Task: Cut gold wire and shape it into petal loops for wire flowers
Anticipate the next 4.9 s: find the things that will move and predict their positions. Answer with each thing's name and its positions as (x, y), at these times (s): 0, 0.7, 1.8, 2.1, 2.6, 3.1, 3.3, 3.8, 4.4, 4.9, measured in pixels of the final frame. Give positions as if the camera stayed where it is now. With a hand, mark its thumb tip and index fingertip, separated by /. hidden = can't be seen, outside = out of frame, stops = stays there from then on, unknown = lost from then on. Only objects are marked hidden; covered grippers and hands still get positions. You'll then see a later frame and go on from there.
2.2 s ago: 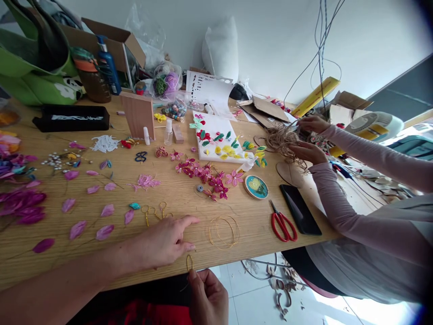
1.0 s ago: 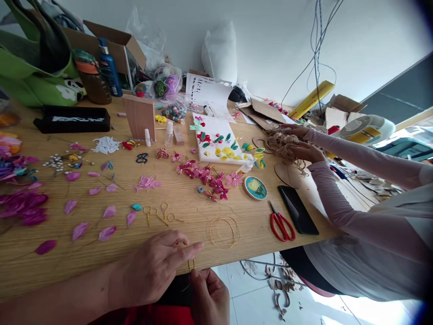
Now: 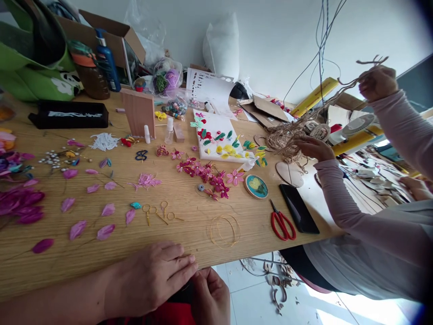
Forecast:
left hand: (183, 277)/(199, 268) (180, 277)/(197, 272) (183, 283)/(183, 283) (182, 281)/(184, 281) (183, 282)/(185, 280) (187, 277)/(182, 270) (184, 270)/(182, 270) (184, 264)/(184, 269) (185, 275)/(192, 272) (187, 278)/(196, 273)

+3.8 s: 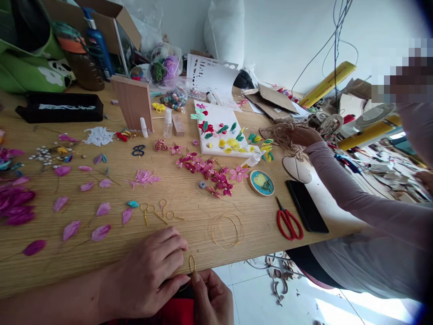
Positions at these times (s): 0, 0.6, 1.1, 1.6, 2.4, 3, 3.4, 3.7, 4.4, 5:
small gold wire loop: (192, 265) (192, 267) (192, 268) (191, 272) (148, 307) (130, 310) (127, 313) outside outside outside
left hand: (183, 268)/(183, 273) (185, 280)/(192, 277) (186, 283)/(196, 277) (183, 283)/(184, 287) (137, 324)/(144, 313) (121, 321)/(124, 309) outside/(117, 316) outside/(113, 316) outside outside
right hand: (197, 270)/(190, 288) (196, 270)/(189, 287) (196, 271)/(188, 285) (195, 274)/(189, 283) (149, 305)/(156, 322) (131, 309)/(139, 321) (127, 310)/(139, 299) outside/(130, 324) outside outside

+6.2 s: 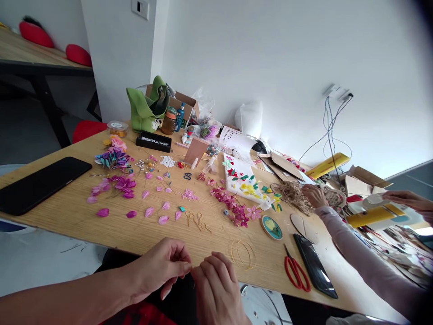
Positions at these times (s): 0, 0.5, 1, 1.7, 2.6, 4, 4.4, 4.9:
small gold wire loop: (192, 269) (191, 268) (191, 268) hidden (187, 270) (187, 274) (186, 276) (185, 272)
left hand: (198, 265)/(188, 267) (186, 262)/(186, 275) (194, 262)/(185, 267) (188, 267)/(185, 281) (196, 258)/(182, 267) (194, 266)/(183, 270) (194, 264)/(183, 269) (189, 261)/(182, 270)
right hand: (203, 278)/(191, 273) (193, 268)/(192, 274) (194, 270)/(190, 266) (193, 273)/(188, 288) (185, 276)/(187, 262) (191, 274)/(184, 283) (191, 277)/(183, 285) (188, 274)/(179, 283)

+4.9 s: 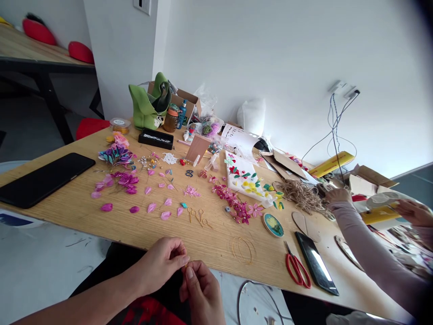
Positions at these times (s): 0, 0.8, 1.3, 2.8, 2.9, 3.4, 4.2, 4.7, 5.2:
small gold wire loop: (187, 265) (185, 263) (187, 269) (188, 263) (186, 259) (189, 273) (186, 285) (189, 289) (190, 277)
left hand: (191, 255)/(184, 263) (193, 250)/(181, 258) (195, 252)/(183, 260) (197, 260)/(185, 269) (196, 258)/(185, 267) (193, 270)/(184, 283) (197, 290)/(182, 303) (192, 292)/(183, 301) (191, 282)/(187, 293)
right hand: (190, 267)/(181, 276) (189, 268)/(179, 280) (201, 267)/(180, 277) (189, 270)/(178, 286) (188, 272)/(176, 286) (194, 273)/(187, 274) (190, 274)/(189, 293) (194, 272)/(192, 288) (196, 260)/(194, 278)

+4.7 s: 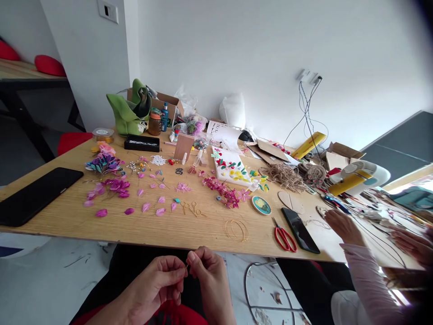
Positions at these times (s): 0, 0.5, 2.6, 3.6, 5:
coil of gold wire: (235, 229) (235, 229) (235, 229) (237, 231) (227, 228)
left hand: (190, 267)/(184, 277) (189, 261)/(187, 272) (211, 218)/(210, 226) (215, 219)/(214, 223) (193, 218)/(190, 226)
right hand: (190, 251)/(191, 267) (191, 242)/(192, 259) (280, 260)/(264, 260) (252, 232)/(251, 239) (284, 236)/(284, 242)

